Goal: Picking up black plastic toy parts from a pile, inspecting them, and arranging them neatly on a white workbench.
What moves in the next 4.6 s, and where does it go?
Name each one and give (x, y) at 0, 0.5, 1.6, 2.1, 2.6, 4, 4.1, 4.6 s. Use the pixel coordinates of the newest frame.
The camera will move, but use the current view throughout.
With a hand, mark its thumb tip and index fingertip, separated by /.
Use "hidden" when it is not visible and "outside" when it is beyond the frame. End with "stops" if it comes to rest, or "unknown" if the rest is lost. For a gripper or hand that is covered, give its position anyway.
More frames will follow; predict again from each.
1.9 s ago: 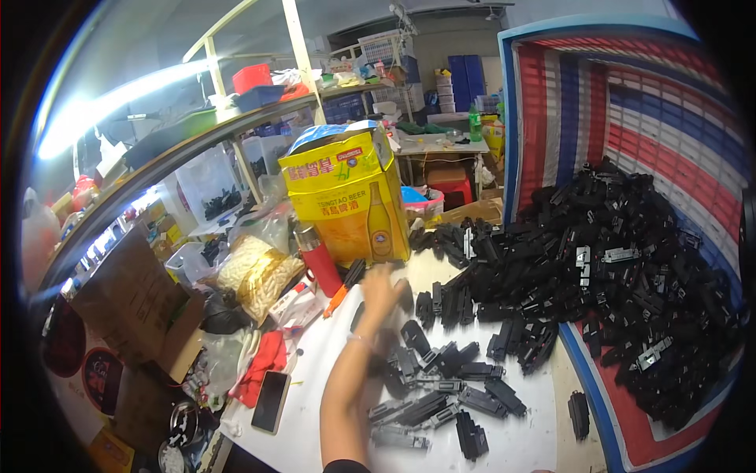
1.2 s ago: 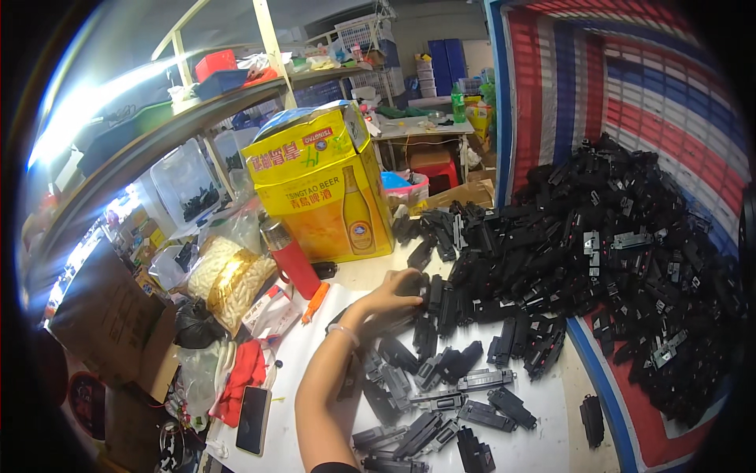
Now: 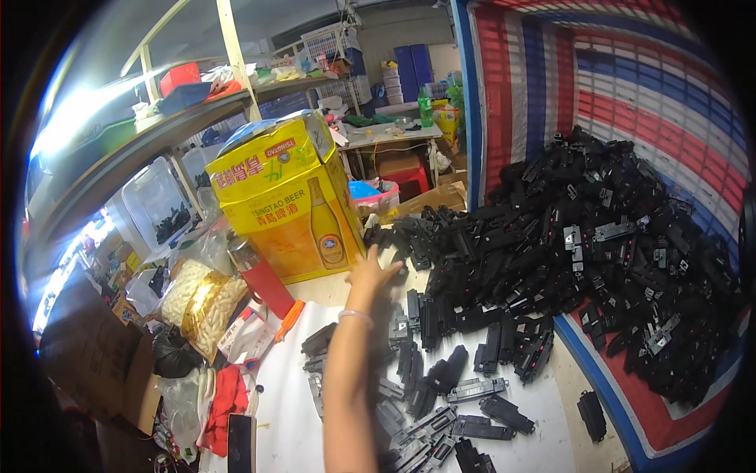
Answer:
black plastic toy part: (397, 274) (400, 296) hidden hidden hidden hidden hidden hidden
black plastic toy part: (592, 415) (592, 415) (592, 415) (592, 415) (592, 415) outside outside hidden
left hand: (397, 266)/(372, 247) (406, 305)/(399, 282) outside unknown

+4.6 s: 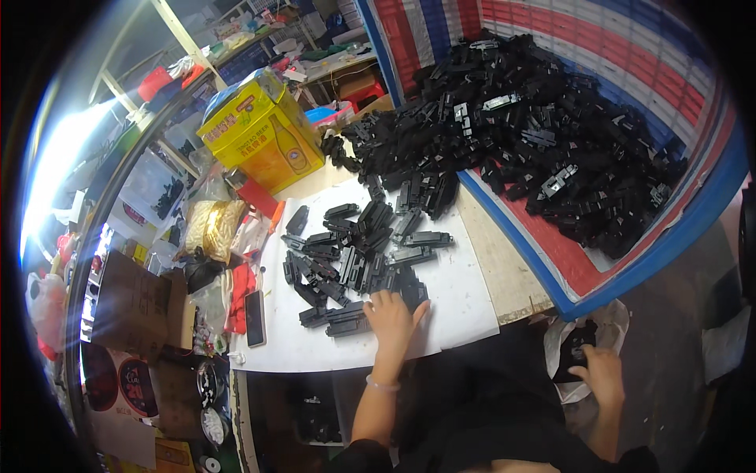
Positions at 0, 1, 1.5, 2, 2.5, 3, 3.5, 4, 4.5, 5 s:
black plastic toy part: (410, 287) (466, 324) (474, 334) (530, 351) hidden hidden hidden hidden hidden hidden
black plastic toy part: (388, 291) (388, 291) (388, 291) (388, 291) (414, 287) (464, 350) (472, 342) (438, 363) hidden hidden
black plastic toy part: (412, 255) (412, 255) (412, 255) (412, 255) (412, 255) (412, 255) (412, 255) (412, 255) (409, 256) (439, 349)
left hand: (421, 301)/(398, 301) (439, 319)/(450, 320) (449, 343)/(455, 335) (453, 337)/(443, 321) (418, 300)/(410, 286) (438, 358)/(448, 350) (454, 351)/(451, 347) (417, 374)/(415, 369) (411, 398)/(411, 381) (414, 342)/(424, 342)
right hand: (574, 364)/(585, 349) (494, 324)/(493, 306) (507, 336)/(509, 321) (546, 351)/(552, 344) (525, 357)/(526, 343) (486, 350)/(488, 333) (499, 349)/(498, 329) (503, 345)/(503, 333) (427, 263)/(426, 245) (466, 347)/(461, 347)

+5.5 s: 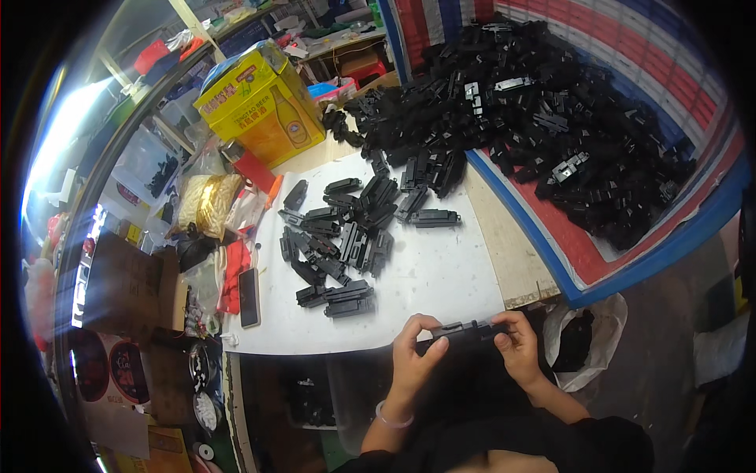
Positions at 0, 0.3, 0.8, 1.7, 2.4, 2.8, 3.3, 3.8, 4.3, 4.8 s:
black plastic toy part: (464, 335) (468, 335) (366, 384) hidden hidden hidden hidden hidden hidden hidden
black plastic toy part: (348, 292) (348, 292) (348, 292) (443, 341) (459, 342) (465, 340) (558, 351) hidden hidden hidden
black plastic toy part: (350, 306) (350, 306) (350, 306) (350, 306) (350, 306) (350, 306) (360, 300) (436, 321) (443, 328) (451, 323)
left hand: (445, 340)/(439, 329) (456, 344)/(447, 331) (369, 369)/(362, 358) (433, 352)/(436, 348) (437, 351)/(438, 339) (445, 351)/(441, 340) (371, 306)/(360, 286) (448, 331)/(426, 298) (428, 331)/(424, 313) (422, 324)/(431, 314)
right hand: (497, 338)/(493, 320) (495, 339)/(497, 322) (493, 331)/(492, 322) (465, 338)/(465, 328) (483, 341)/(485, 330) (490, 341)/(495, 330) (552, 348)/(554, 325) (475, 305)/(465, 295) (482, 305)/(485, 300) (484, 309)/(484, 302)

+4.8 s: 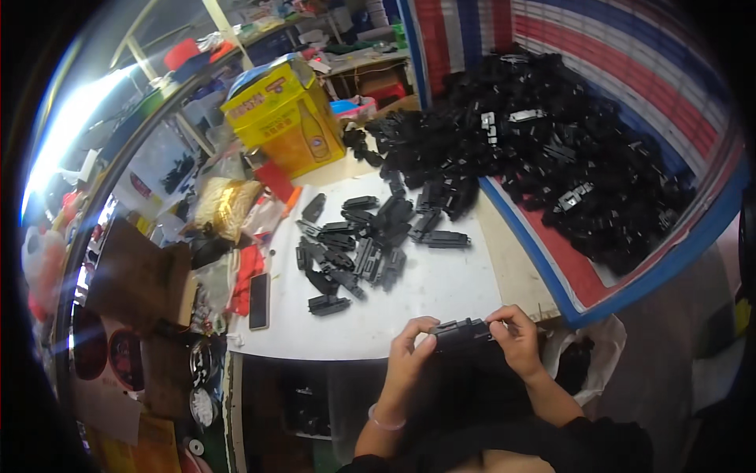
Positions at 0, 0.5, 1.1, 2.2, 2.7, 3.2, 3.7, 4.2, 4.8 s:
black plastic toy part: (461, 333) (466, 343) (560, 359) hidden hidden hidden hidden hidden hidden
black plastic toy part: (328, 305) (328, 305) (328, 305) (460, 348) (362, 384) hidden hidden hidden hidden
black plastic toy part: (445, 239) (445, 239) (445, 239) (445, 239) (445, 239) (450, 282) (488, 325) (581, 347) hidden
black plastic toy part: (424, 223) (424, 223) (424, 223) (424, 223) (424, 223) (424, 223) (424, 223) (424, 223) (466, 248)
left hand: (432, 335)/(440, 327) (442, 350)/(444, 347) (386, 332)/(370, 314) (450, 360)/(438, 333) (369, 389)/(358, 374) (420, 336)/(427, 328) (463, 330)/(465, 325) (456, 316)/(449, 298) (457, 257)/(454, 250)
right hand: (490, 324)/(490, 319) (489, 344)/(490, 329) (568, 353)/(573, 348) (491, 343)/(495, 337) (473, 293)/(477, 282) (476, 289)/(474, 281) (520, 333)/(521, 312) (575, 349)/(581, 342) (536, 346)/(536, 330)

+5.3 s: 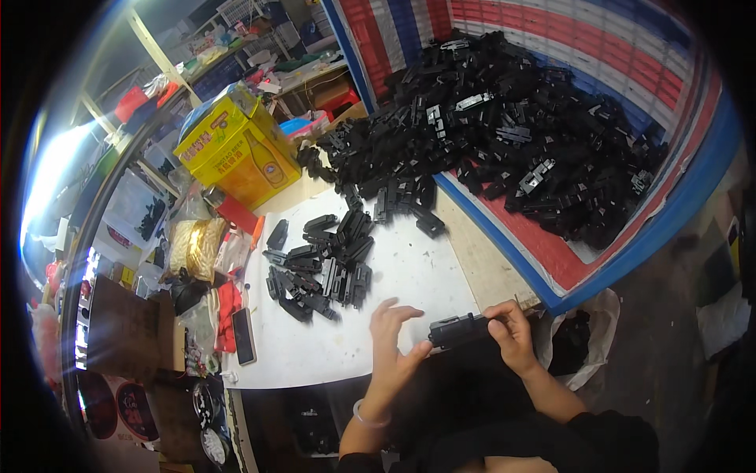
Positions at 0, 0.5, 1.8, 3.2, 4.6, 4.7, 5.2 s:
black plastic toy part: (458, 330) (432, 345) hidden hidden hidden hidden hidden
black plastic toy part: (428, 222) (428, 222) (453, 313) (366, 386) hidden hidden hidden
black plastic toy part: (359, 285) (359, 285) (359, 285) (367, 273) (576, 340) hidden hidden
black plastic toy part: (333, 279) (333, 279) (333, 279) (333, 279) (333, 279) (333, 277) (424, 326)
left hand: (433, 341)/(418, 319) (411, 359)/(403, 348) (433, 313)/(432, 303) (374, 383)/(377, 374) (383, 313)/(367, 299) (354, 294)/(335, 288) (411, 339)/(403, 318)
right hand: (488, 324)/(489, 315) (462, 350)/(460, 337) (478, 321)/(482, 305) (369, 298)/(365, 291) (586, 343)/(588, 335) (583, 350)/(586, 336) (456, 333)/(456, 315)

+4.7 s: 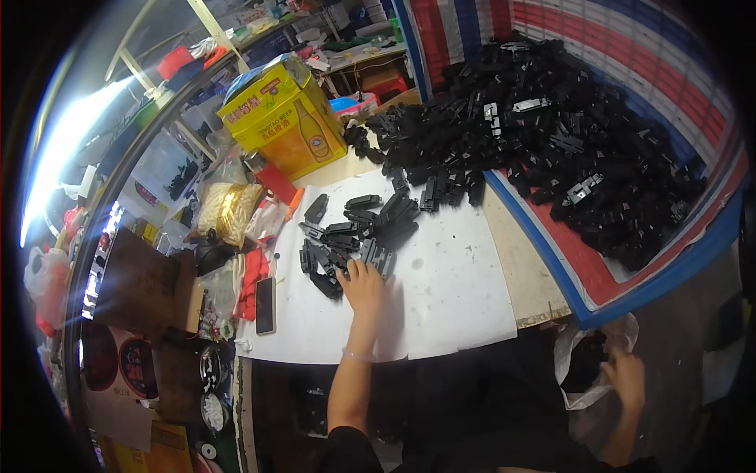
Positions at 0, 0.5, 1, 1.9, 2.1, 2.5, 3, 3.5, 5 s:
black plastic toy part: (372, 257) (463, 318) (486, 330) hidden hidden hidden hidden hidden hidden
black plastic toy part: hidden (400, 245) (400, 245) (395, 247) (403, 260) (439, 334) (457, 341) (367, 384) hidden
black plastic toy part: (354, 285) (354, 285) (354, 285) (354, 285) (354, 285) (354, 285) (354, 285) (354, 285) (484, 350)
left hand: (389, 278)/(371, 268) (443, 330)/(440, 308) (462, 340)/(459, 334) (404, 322)/(404, 316) (410, 321)/(417, 316) (427, 337)/(436, 337) (444, 356)/(441, 345) (374, 386)/(369, 375) (450, 345)/(447, 328)
right hand: (601, 367)/(606, 354) (490, 330)/(492, 312) (511, 337)/(514, 327) (416, 247)/(414, 229) (426, 263)/(422, 250) (481, 328)/(475, 329) (491, 339)/(489, 326) (495, 340)/(495, 338) (524, 338)/(521, 331)

